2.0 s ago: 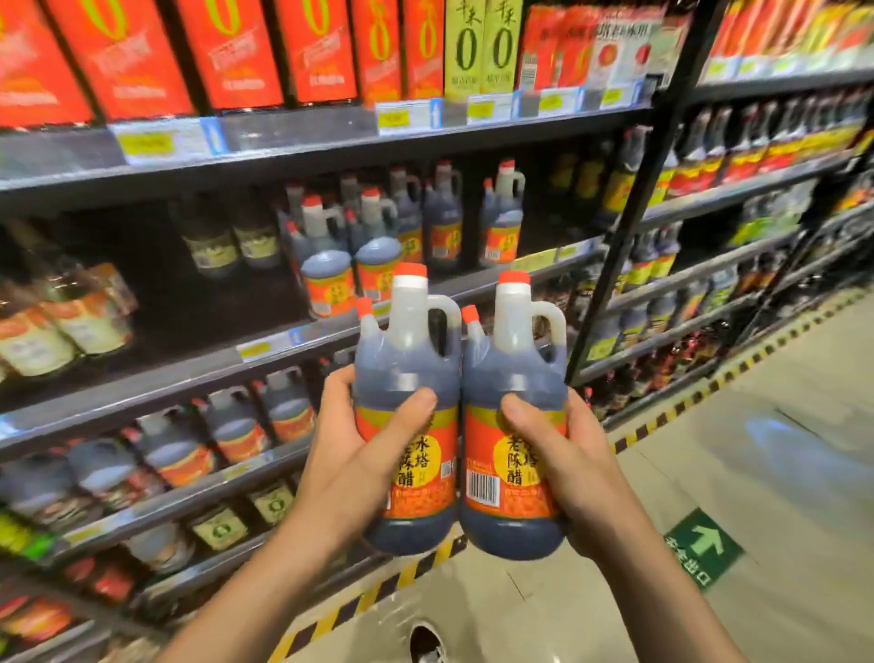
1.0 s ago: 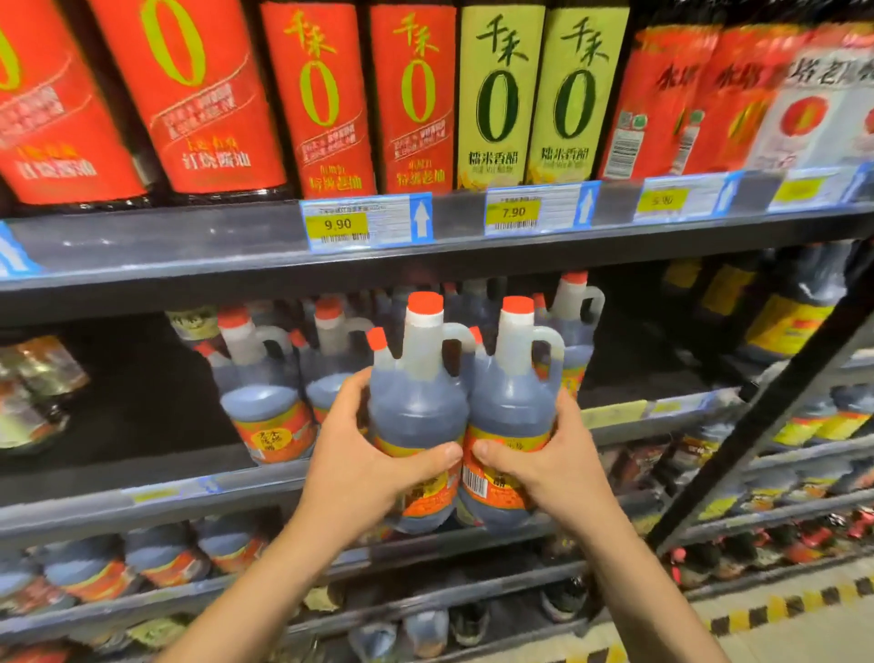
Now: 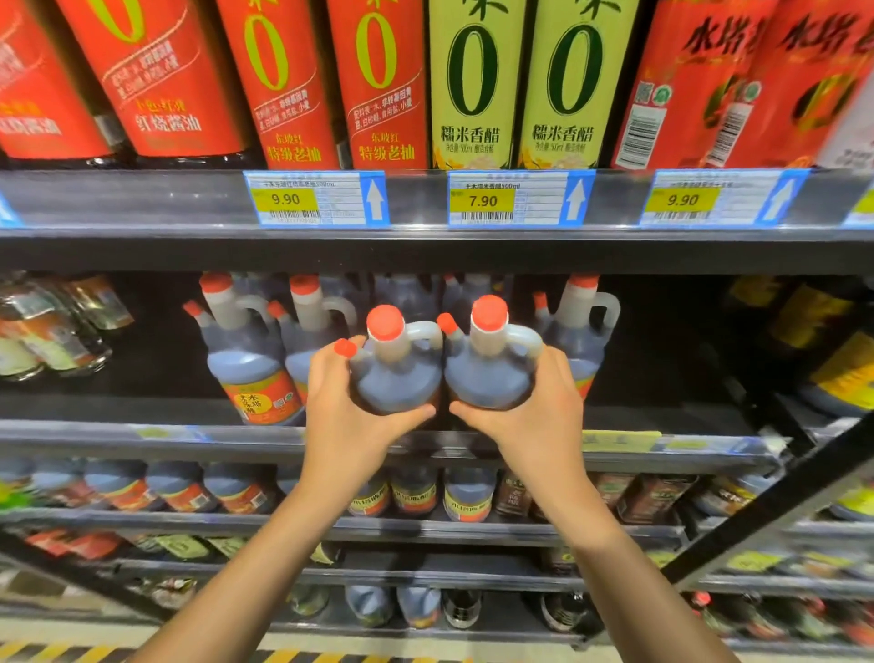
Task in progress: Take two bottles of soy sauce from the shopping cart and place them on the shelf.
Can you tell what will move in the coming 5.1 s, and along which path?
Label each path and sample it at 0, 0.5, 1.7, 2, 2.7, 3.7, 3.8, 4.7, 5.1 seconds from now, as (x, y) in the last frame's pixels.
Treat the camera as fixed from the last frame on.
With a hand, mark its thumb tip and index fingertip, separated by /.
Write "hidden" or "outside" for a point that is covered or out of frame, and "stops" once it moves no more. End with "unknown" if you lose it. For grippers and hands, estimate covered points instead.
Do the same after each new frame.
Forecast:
left hand: (435, 405)/(375, 359) (436, 402)/(383, 366) (161, 631)/(141, 588) outside unknown
right hand: (454, 406)/(505, 347) (459, 406)/(520, 353) (212, 601)/(248, 525) outside outside outside outside outside outside

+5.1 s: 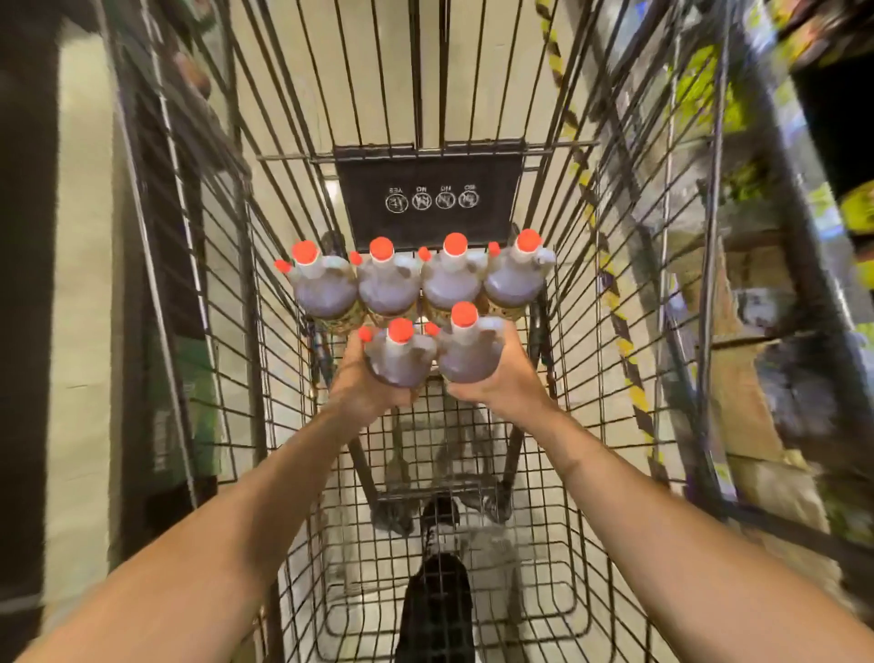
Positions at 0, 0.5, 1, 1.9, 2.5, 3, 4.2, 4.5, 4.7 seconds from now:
pale jug with yellow label: (400, 355) (474, 517) hidden hidden hidden hidden hidden hidden hidden
pale jug with yellow label: (468, 347) (678, 541) hidden hidden hidden hidden hidden hidden hidden
left hand: (419, 376)/(407, 359) (516, 649)/(446, 432) unknown
right hand: (450, 394)/(480, 332) (576, 612)/(644, 450) unknown

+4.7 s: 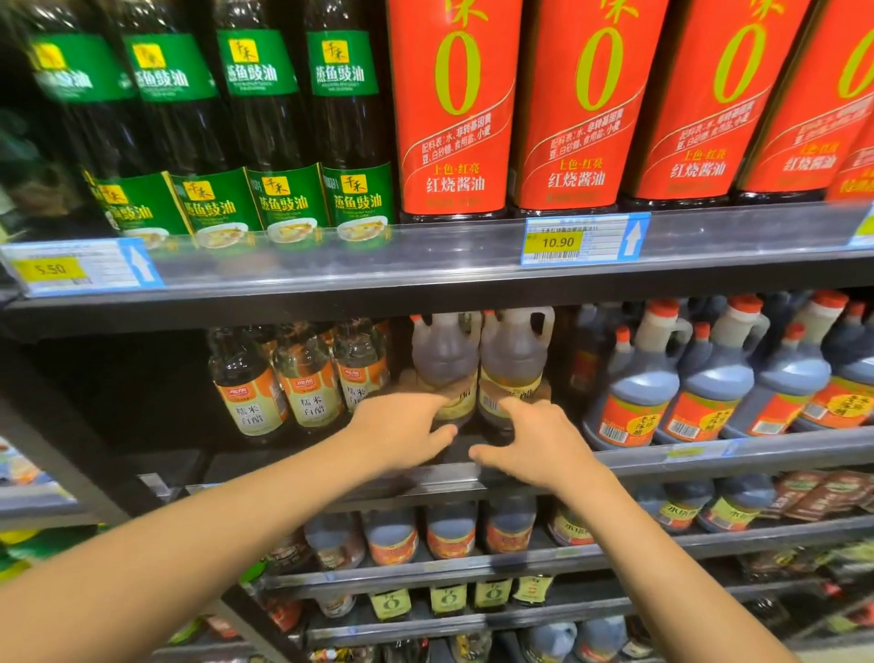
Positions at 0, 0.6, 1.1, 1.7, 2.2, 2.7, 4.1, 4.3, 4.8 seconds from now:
pale jug with yellow label: (445, 362) (448, 351) (458, 339) (459, 341) (463, 340) (463, 340) hidden hidden hidden
pale jug with yellow label: (513, 362) (512, 350) (517, 342) (517, 341) (518, 337) (518, 337) hidden hidden hidden
left hand: (455, 419)/(450, 390) (457, 402)/(455, 367) (471, 376)/(480, 328) (455, 386)/(474, 342) (447, 396)/(452, 351) (304, 623)/(263, 564) unknown
right hand: (474, 445)/(499, 415) (492, 418)/(515, 414) (495, 398)/(494, 344) (500, 407)/(514, 344) (493, 399)/(511, 346) (433, 561)/(425, 476) unknown

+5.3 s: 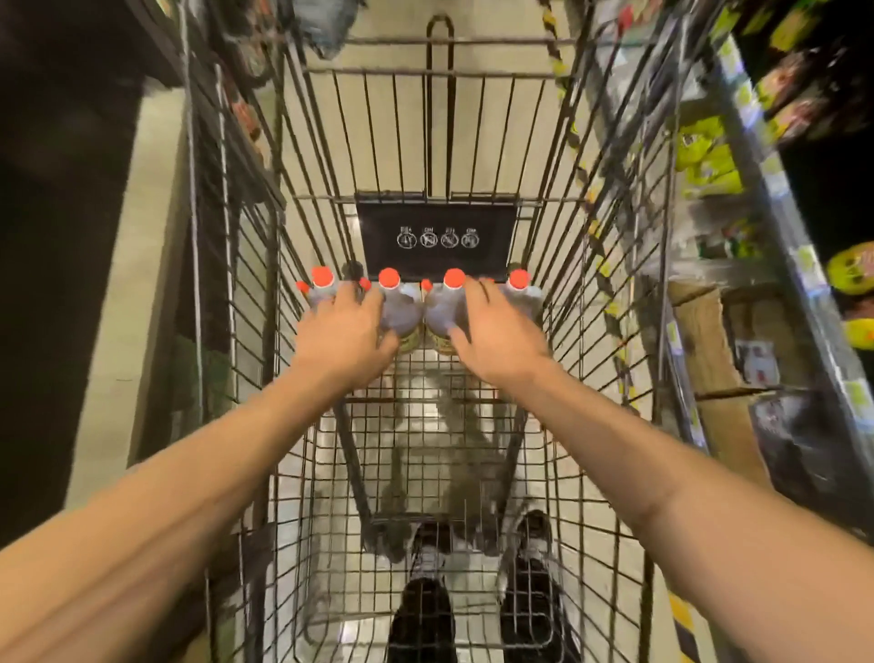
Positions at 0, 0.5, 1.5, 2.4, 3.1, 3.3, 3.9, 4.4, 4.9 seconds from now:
pale jug with yellow label: (396, 309) (399, 326) (401, 381) (404, 376) outside hidden hidden hidden hidden
pale jug with yellow label: (448, 309) (450, 326) (464, 386) (490, 378) hidden hidden hidden hidden hidden
left hand: (392, 332)/(372, 300) (401, 305)/(389, 292) (398, 414)/(388, 354) (414, 424)/(393, 351) unknown
right hand: (454, 327)/(468, 279) (457, 319)/(445, 302) (444, 427)/(472, 363) (445, 412)/(498, 355) unknown

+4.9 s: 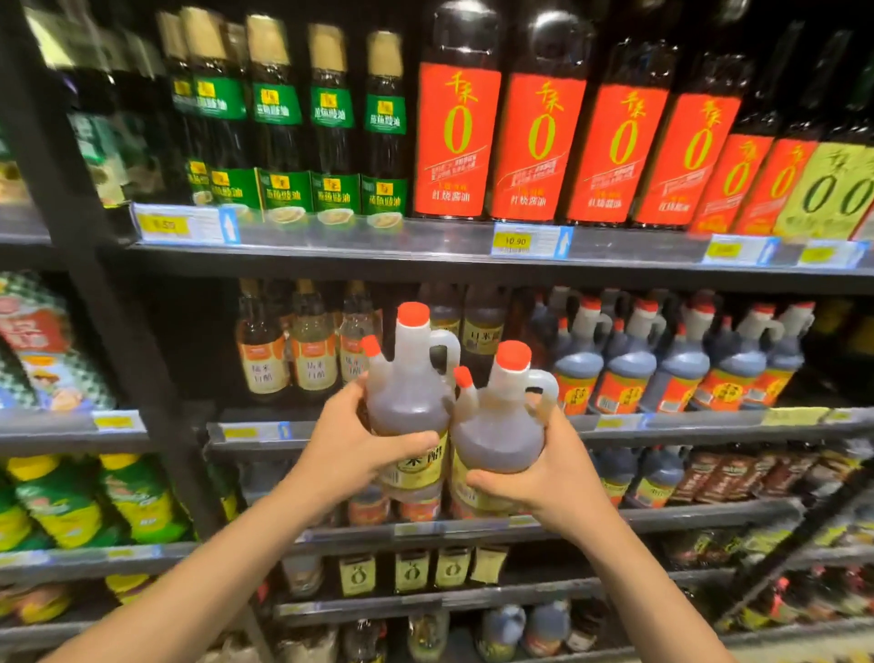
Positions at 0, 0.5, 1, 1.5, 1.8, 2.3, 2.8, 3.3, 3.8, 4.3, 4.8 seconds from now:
pale jug with yellow label: (410, 403) (418, 357) (419, 367) (422, 364) (425, 361) (436, 349) (426, 350) (426, 350) (426, 350) hidden hidden
pale jug with yellow label: (498, 435) (495, 366) (487, 362) (486, 354) (486, 353) (490, 345) (491, 343) (491, 343) hidden hidden hidden
left hand: (433, 447)/(405, 392) (442, 384)/(419, 335) (450, 378)/(414, 349) (440, 383)/(407, 335) (433, 407)/(439, 354) (442, 383)/(455, 331) (415, 405)/(405, 374) (352, 569)/(315, 538) outside unknown
right hand: (468, 481)/(501, 407) (475, 400)/(505, 344) (466, 386)/(489, 369) (478, 380)/(503, 351) (455, 404)/(463, 372) (463, 393)/(486, 397) (481, 389)/(493, 374) (418, 535)/(420, 491) outside unknown

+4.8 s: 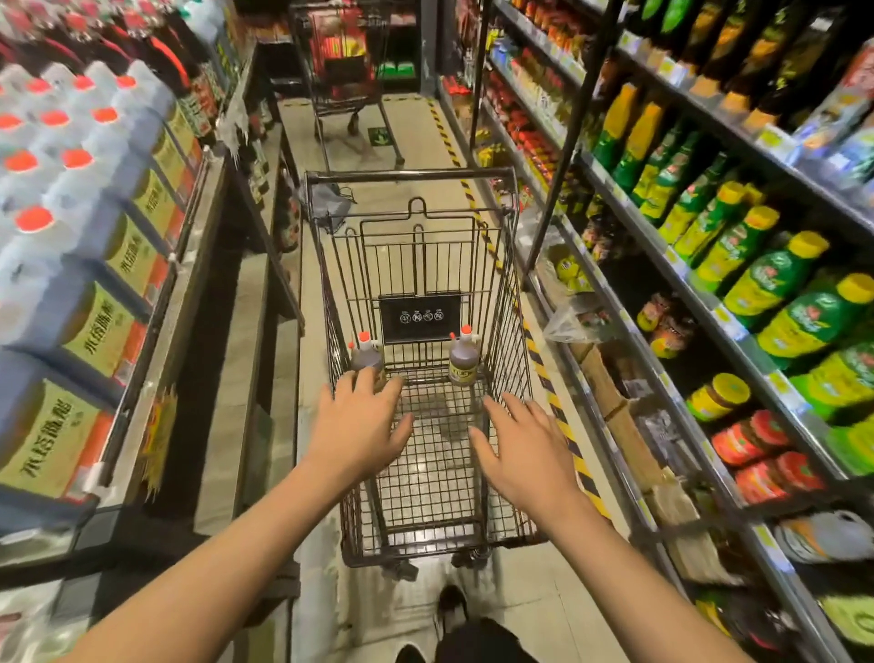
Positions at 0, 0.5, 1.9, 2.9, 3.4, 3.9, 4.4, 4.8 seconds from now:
pale jug with yellow label: (366, 358) (366, 358) (416, 388) (417, 399) (407, 384) (396, 352) (424, 354) (589, 399)
pale jug with yellow label: (464, 357) (464, 357) (448, 378) (454, 386) (450, 373) (455, 347) (498, 390) (680, 498)
left hand: (412, 413)/(397, 376) (402, 361)/(387, 350) (415, 369)/(418, 366) (426, 407)/(413, 387) (416, 375)/(412, 369) (411, 359)/(401, 325) (427, 369)/(417, 322) (612, 439)/(603, 368)
right hand: (476, 425)/(488, 392) (467, 358)/(475, 344) (454, 370)/(446, 355) (438, 401)/(457, 378) (431, 383)/(457, 364) (425, 356)/(461, 335) (446, 383)/(499, 377) (615, 470)/(697, 480)

